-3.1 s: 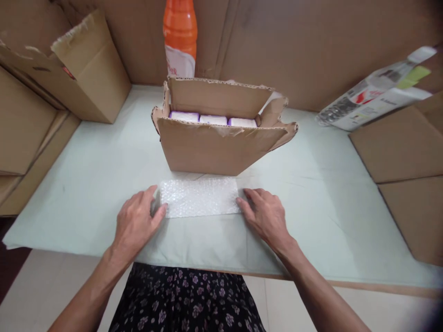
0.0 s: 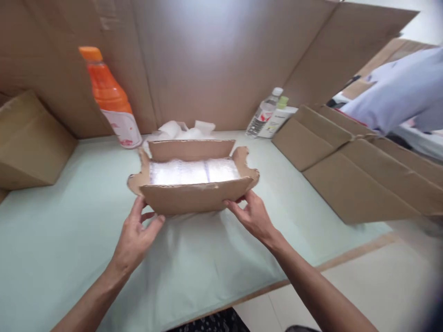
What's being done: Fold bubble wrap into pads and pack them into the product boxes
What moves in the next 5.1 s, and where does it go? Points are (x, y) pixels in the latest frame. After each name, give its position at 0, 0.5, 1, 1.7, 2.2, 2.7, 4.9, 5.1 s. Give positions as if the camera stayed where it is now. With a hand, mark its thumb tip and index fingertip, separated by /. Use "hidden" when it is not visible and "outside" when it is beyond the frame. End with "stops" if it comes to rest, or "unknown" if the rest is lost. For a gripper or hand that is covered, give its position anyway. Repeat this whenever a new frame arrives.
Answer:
cardboard box with purple-and-white packs: (194, 183) (305, 181) (300, 153) (312, 141) (274, 140) stops
cardboard box with red snack bags: (31, 143) (31, 143) (31, 143) (31, 143) (31, 143) (31, 143) hidden (90, 219)
bubble wrap sheet: hidden (205, 148) (205, 148) (205, 148) (205, 148) (205, 148) (183, 146) (197, 160)
left hand: (163, 212)/(157, 193) (254, 188)/(242, 164) (273, 193)/(267, 168) (288, 177)/(276, 154) (278, 226)/(278, 213) (137, 216)/(143, 204) unknown
right hand: (227, 200)/(233, 197) (292, 219)/(314, 199) (286, 184)/(317, 172) (278, 187)/(290, 174) (280, 182)/(286, 176) (241, 181)/(241, 167) (188, 142)/(196, 145) (203, 153)/(207, 152)

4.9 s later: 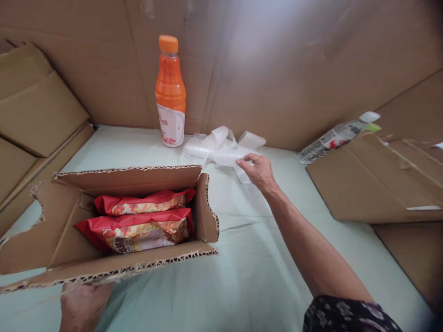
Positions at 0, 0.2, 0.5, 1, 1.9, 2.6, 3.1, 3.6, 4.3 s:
cardboard box with red snack bags: hidden (122, 220) (117, 215) (132, 218) (172, 146) (168, 149) stops
bubble wrap sheet: (230, 160) (253, 186) (285, 244) (245, 246) (245, 246) (229, 257) (216, 261) (213, 250) (210, 253)
right hand: (237, 157)/(244, 161) (264, 181)/(263, 178) (313, 238)/(297, 212) (257, 200)/(264, 182) (214, 174)/(212, 159) (232, 250)/(224, 243) (219, 239)/(212, 221) (213, 304)/(206, 285) (219, 287)/(211, 277)

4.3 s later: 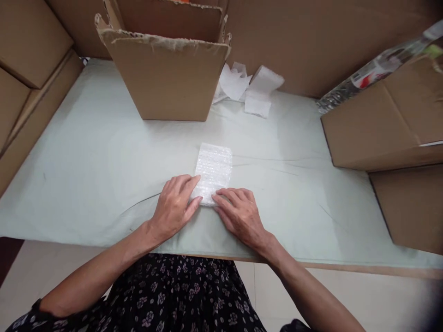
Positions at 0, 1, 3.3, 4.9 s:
cardboard box with red snack bags: (170, 66) (170, 66) (158, 160) hidden
bubble wrap sheet: (213, 175) (202, 195) (158, 179) hidden
left hand: (198, 196)/(201, 178) (204, 201)/(189, 175) (115, 184)/(108, 173) (240, 200)/(238, 195)
right hand: (219, 205)/(212, 199) (212, 210)/(216, 183) (242, 199)/(246, 174) unknown

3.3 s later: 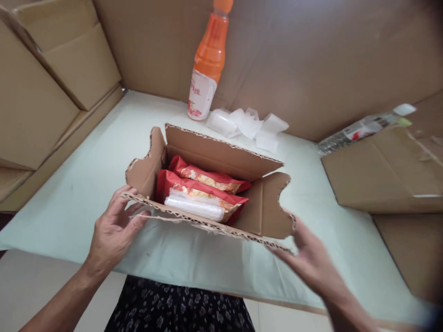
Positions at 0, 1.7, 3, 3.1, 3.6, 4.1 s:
cardboard box with red snack bags: (208, 194) hidden hidden hidden hidden (399, 226)
cardboard box with white product carton: (31, 106) (31, 106) (31, 106) (31, 106) (62, 138) (166, 183)
left hand: (148, 207)/(140, 195) (257, 232)/(252, 226) (104, 140)/(101, 123) (82, 129)/(67, 104) (9, 144)/outside unknown

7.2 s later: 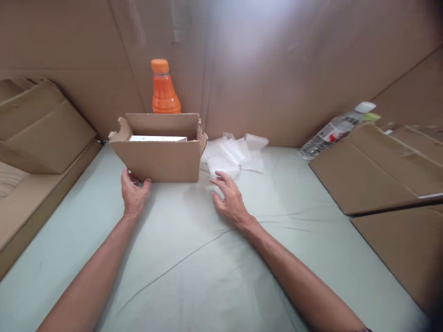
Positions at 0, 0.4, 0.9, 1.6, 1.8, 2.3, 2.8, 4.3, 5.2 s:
bubble wrap sheet: (223, 166) (223, 166) (223, 166) (234, 174) (240, 178) (205, 245) (168, 246) (161, 250) (159, 262)
left hand: (150, 181)/(131, 167) (149, 179)/(130, 166) (144, 181)/(126, 167) (143, 181)/(129, 168) (140, 181)/(126, 168) (209, 249)/(196, 212) (150, 247)/(138, 213) (133, 321)/(142, 266) (158, 305)/(164, 274)
right hand: (215, 193)/(209, 182) (193, 193)/(192, 175) (190, 195)/(189, 178) (234, 180)/(236, 165) (247, 179)/(247, 171) (201, 206)/(200, 201) (187, 206)/(190, 202) (186, 277)/(180, 276) (191, 290)/(183, 282)

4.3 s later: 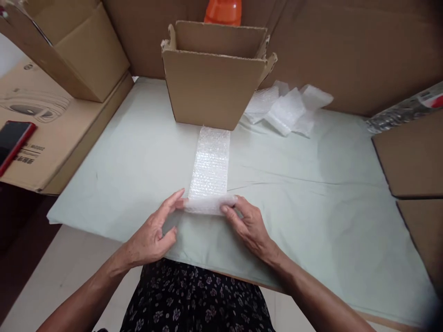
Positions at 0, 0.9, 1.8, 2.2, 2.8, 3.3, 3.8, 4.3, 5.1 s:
cardboard box with white product carton: (215, 81) (215, 81) (215, 81) (215, 81) (215, 81) (215, 81) (219, 124) (211, 155) (209, 160)
bubble wrap sheet: (210, 175) (207, 185) (205, 188) (203, 199) (215, 214) (240, 196) (335, 206) (291, 146) (264, 161)
left hand: (176, 224)/(186, 188) (196, 220)/(204, 199) (192, 217)/(199, 195) (189, 209)/(188, 188) (204, 211)/(193, 183) (223, 67)/(223, 16) (209, 134)/(241, 107) (189, 193)/(227, 175) (195, 212)/(186, 182)
right hand: (221, 207)/(214, 206) (224, 216)/(217, 210) (218, 216)/(210, 208) (217, 223)/(211, 213) (226, 220)/(220, 201) (252, 198)/(242, 192) (371, 207)/(339, 191) (307, 130)/(300, 136) (323, 170)/(316, 153)

